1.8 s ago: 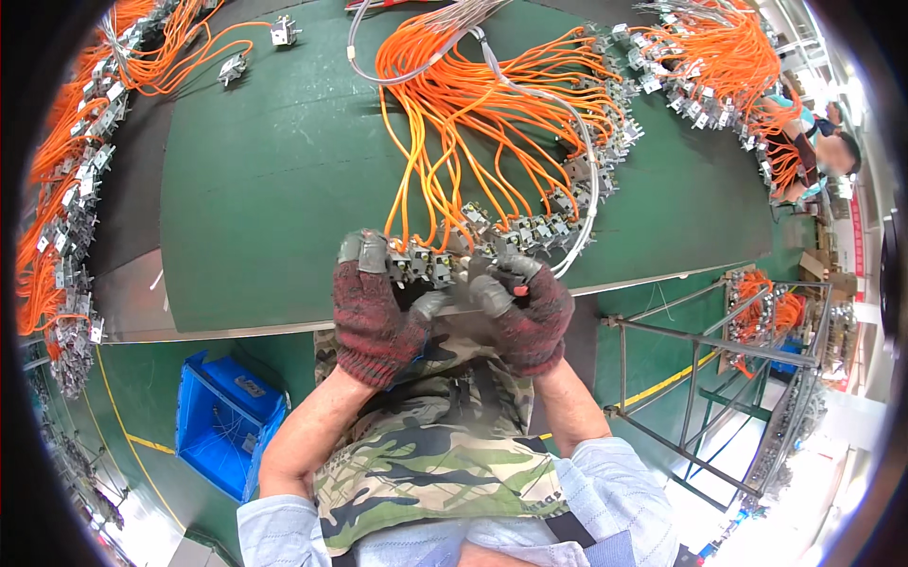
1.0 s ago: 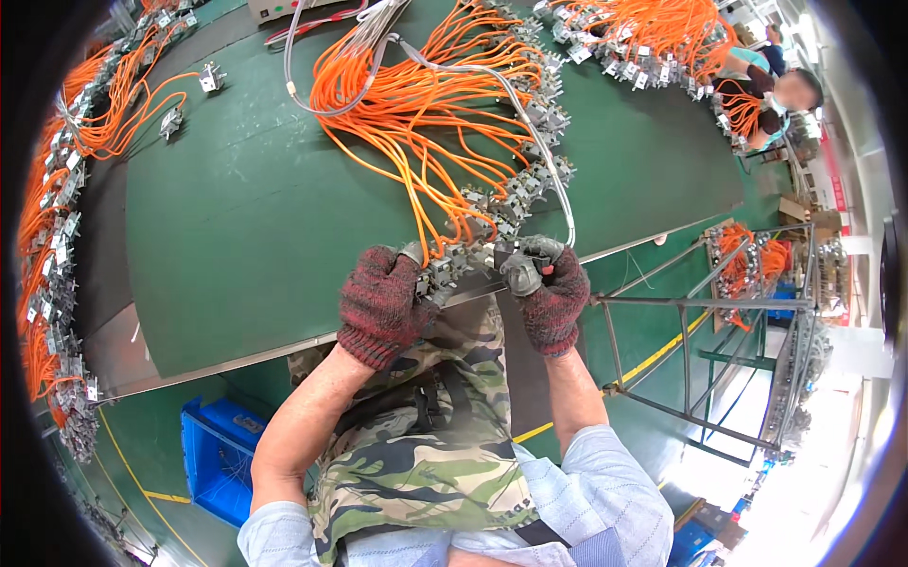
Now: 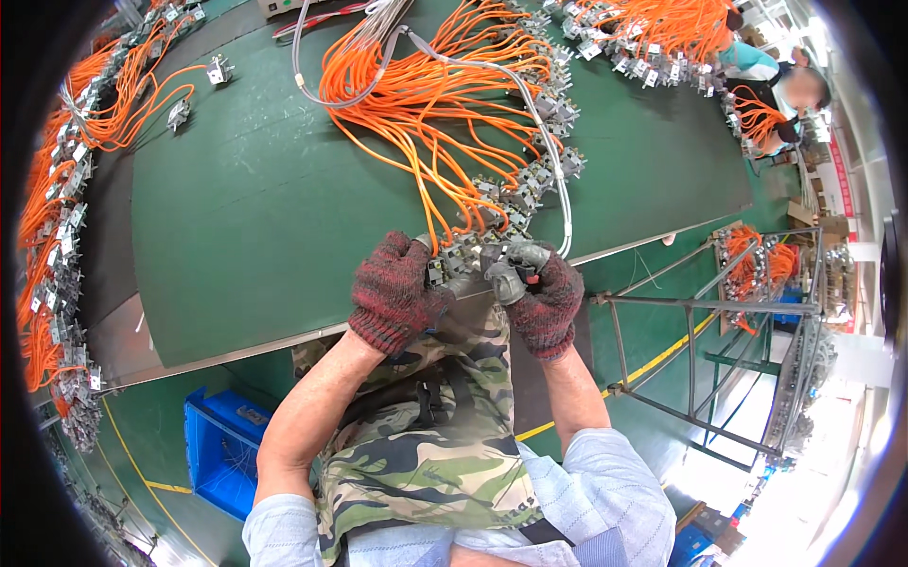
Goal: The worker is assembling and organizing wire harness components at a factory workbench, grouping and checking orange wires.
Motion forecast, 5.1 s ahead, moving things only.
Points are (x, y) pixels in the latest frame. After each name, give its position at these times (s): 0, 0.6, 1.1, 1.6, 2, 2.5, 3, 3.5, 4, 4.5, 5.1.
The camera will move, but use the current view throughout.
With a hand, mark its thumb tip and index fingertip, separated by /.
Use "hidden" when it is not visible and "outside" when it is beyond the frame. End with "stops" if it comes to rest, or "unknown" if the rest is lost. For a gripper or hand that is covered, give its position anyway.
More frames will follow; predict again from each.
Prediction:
orange wire harness bundle: (440, 102) (442, 93) (445, 90) (438, 96) (443, 89) (435, 64) (435, 64) (435, 64) (416, 58) (489, 32) (783, 109)
grey test lead with clip: (518, 85) (518, 84) (517, 70) (477, 61) (399, 484) (505, 351) (213, 207) (214, 207) (220, 197) (236, 169) (270, 122)
left hand: (446, 289)/(426, 257) (445, 286)/(427, 252) (447, 276)/(431, 244) (459, 271)/(435, 240) (461, 273)/(439, 240) (453, 238)/(441, 165) (221, 231)/(213, 223) (253, 244)/(243, 241) (261, 239)/(253, 222) (285, 248)/(267, 198) (493, 191)/(491, 149)
right hand: (494, 266)/(508, 252) (469, 279)/(481, 258) (480, 260)/(488, 243) (605, 159)/(630, 134) unknown

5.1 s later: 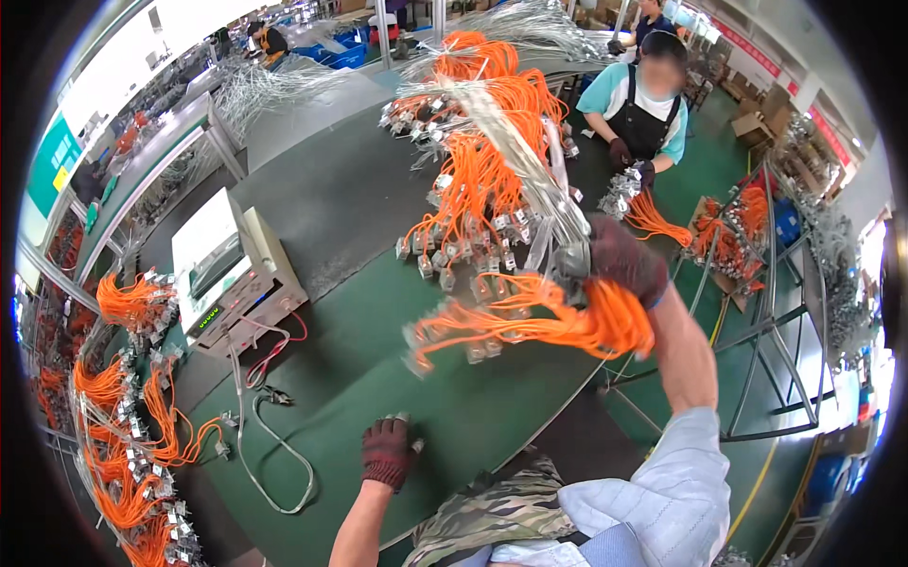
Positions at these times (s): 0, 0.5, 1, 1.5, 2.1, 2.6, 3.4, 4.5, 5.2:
orange wire harness bundle: (575, 298) (591, 174) stops
orange wire harness bundle: (167, 425) (167, 425) (167, 425) (167, 425) (167, 425) (167, 425) (145, 506) (167, 521) (180, 552)
orange wire harness bundle: (135, 302) (135, 302) (135, 302) (135, 302) (136, 296) (137, 294) (153, 421) (167, 478) (147, 475)
left hand: (419, 445)/(404, 419) (450, 422)/(429, 402) (462, 415)/(439, 397) (253, 463)/(233, 461) (249, 495)/(222, 487) (225, 473)/(208, 469) (154, 510)/(153, 503) (167, 508)/(172, 501) (190, 547)/(188, 540)
right hand: (558, 253)/(548, 248) (559, 129)/(554, 121) (573, 123)/(560, 110) (244, 159)/(244, 119) (102, 307)/(117, 259) (116, 304)/(121, 280) (150, 448)/(139, 419) (213, 511)/(190, 498) (246, 558)/(220, 549)

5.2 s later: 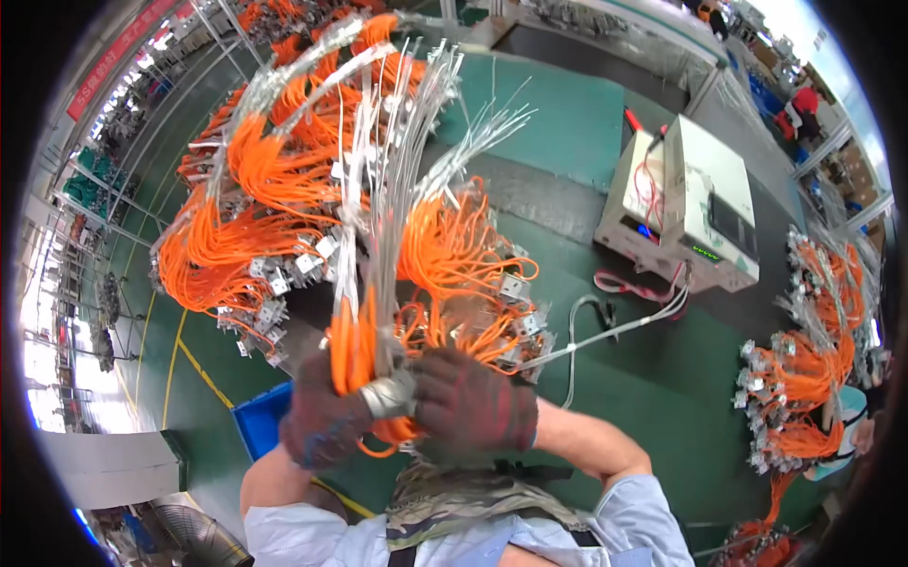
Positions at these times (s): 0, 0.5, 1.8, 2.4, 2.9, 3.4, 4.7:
orange wire harness bundle: (362, 361) (324, 415) (331, 406) (319, 410) (311, 403) (378, 464) (644, 486)
orange wire harness bundle: (447, 241) (419, 226) (419, 212) stops
small bunch of orange wires: hidden (478, 315) (531, 201) (548, 206) (548, 197) (542, 206) (542, 206)
left hand: (402, 380)/(392, 354) (314, 410)/(309, 379) (312, 379)/(313, 362) (301, 392)/(300, 376) (291, 379)/(292, 364) (434, 474)/(422, 433) (594, 516)/(631, 469)
right hand: (429, 423)/(413, 392) (449, 242)/(447, 225) (586, 295)/(579, 273) (499, 306)/(488, 297) (536, 288)/(532, 276) (383, 445)/(353, 398) (675, 449)/(650, 419)

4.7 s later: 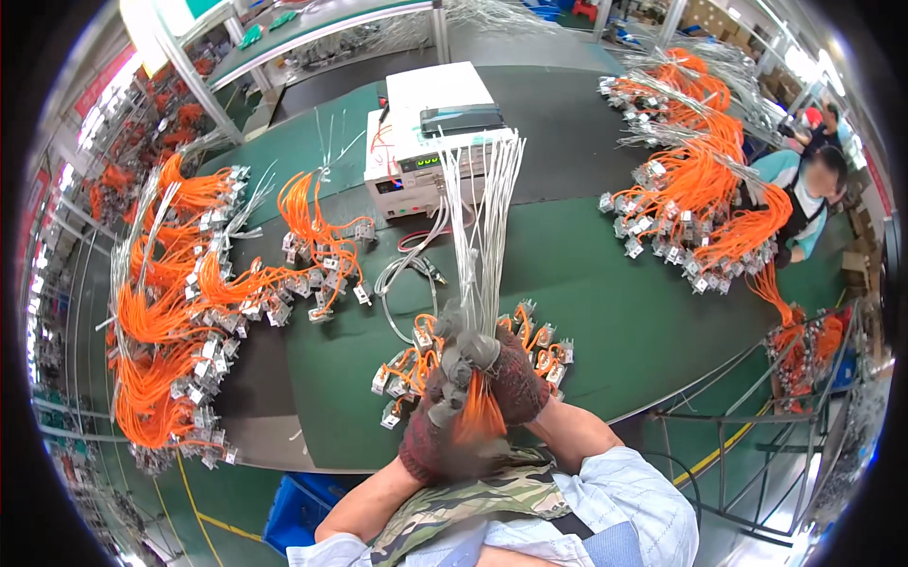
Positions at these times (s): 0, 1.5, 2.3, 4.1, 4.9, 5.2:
orange wire harness bundle: (475, 390) (462, 409) (470, 393) (626, 350) (520, 297) (486, 322)
left hand: (495, 445)/(476, 381) (493, 293)/(515, 306) (482, 264)/(480, 244) (553, 324)/(566, 289) (415, 298)/(409, 281) (443, 306)/(436, 288)
right hand: (469, 338)/(441, 325) (438, 391)/(419, 381) (445, 366)/(432, 360) (757, 293)/(757, 288) (437, 299)/(433, 290) (389, 336)/(389, 317)

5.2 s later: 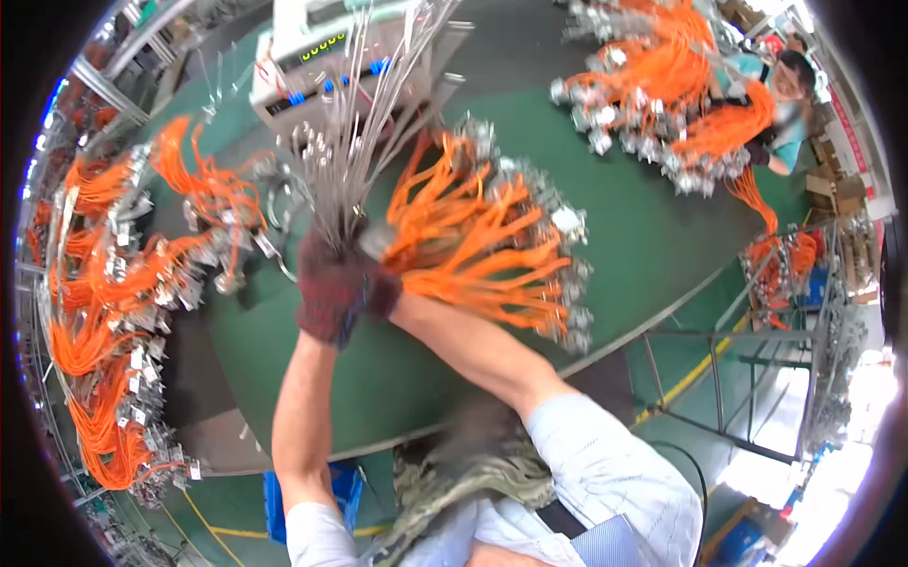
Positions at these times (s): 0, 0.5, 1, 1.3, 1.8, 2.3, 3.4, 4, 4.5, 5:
orange wire harness bundle: (426, 248) (434, 256) (417, 257) (432, 262) (423, 265) (419, 267) (416, 262) (416, 261) (422, 262) (417, 233)
left hand: (362, 235)/(352, 214) (340, 202)/(334, 184) (332, 167)/(315, 158) (361, 222)/(306, 191) (500, 388)/(473, 345) (457, 420)/(437, 373) (470, 416)/(425, 370) (463, 412)/(445, 362) (393, 361)/(345, 333) (351, 194)/(315, 196)
right hand: (310, 288)/(306, 264) (563, 294)/(591, 238) (507, 375)/(529, 336) (517, 346)/(532, 305) (501, 389)/(501, 361) (493, 401)/(491, 376) (453, 411)/(447, 385) (453, 428)/(450, 388) (463, 424)/(464, 387) (511, 303)/(523, 253)

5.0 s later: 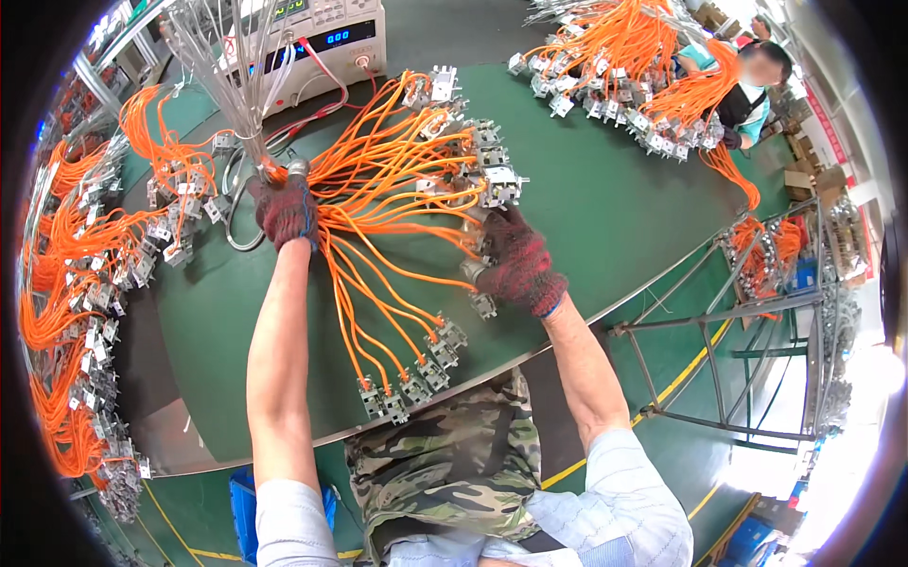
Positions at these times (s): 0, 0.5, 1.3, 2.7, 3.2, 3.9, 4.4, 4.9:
orange wire harness bundle: (362, 198) (342, 194) (336, 194) (326, 210) (329, 205) (327, 195) (326, 191) (325, 187)
left hand: (297, 165)/(264, 172) (292, 156)/(272, 148) (289, 159)/(269, 159) (424, 278)/(441, 250) (429, 281)/(434, 260) (440, 295)/(433, 275) (461, 287)/(448, 255) (445, 327)/(437, 313)
right hand: (468, 271)/(477, 213) (363, 396)/(388, 367) (446, 246)/(443, 184) (446, 353)/(447, 317) (455, 335)/(443, 312) (463, 225)/(460, 197) (484, 250)/(494, 200) (433, 190)/(422, 158)

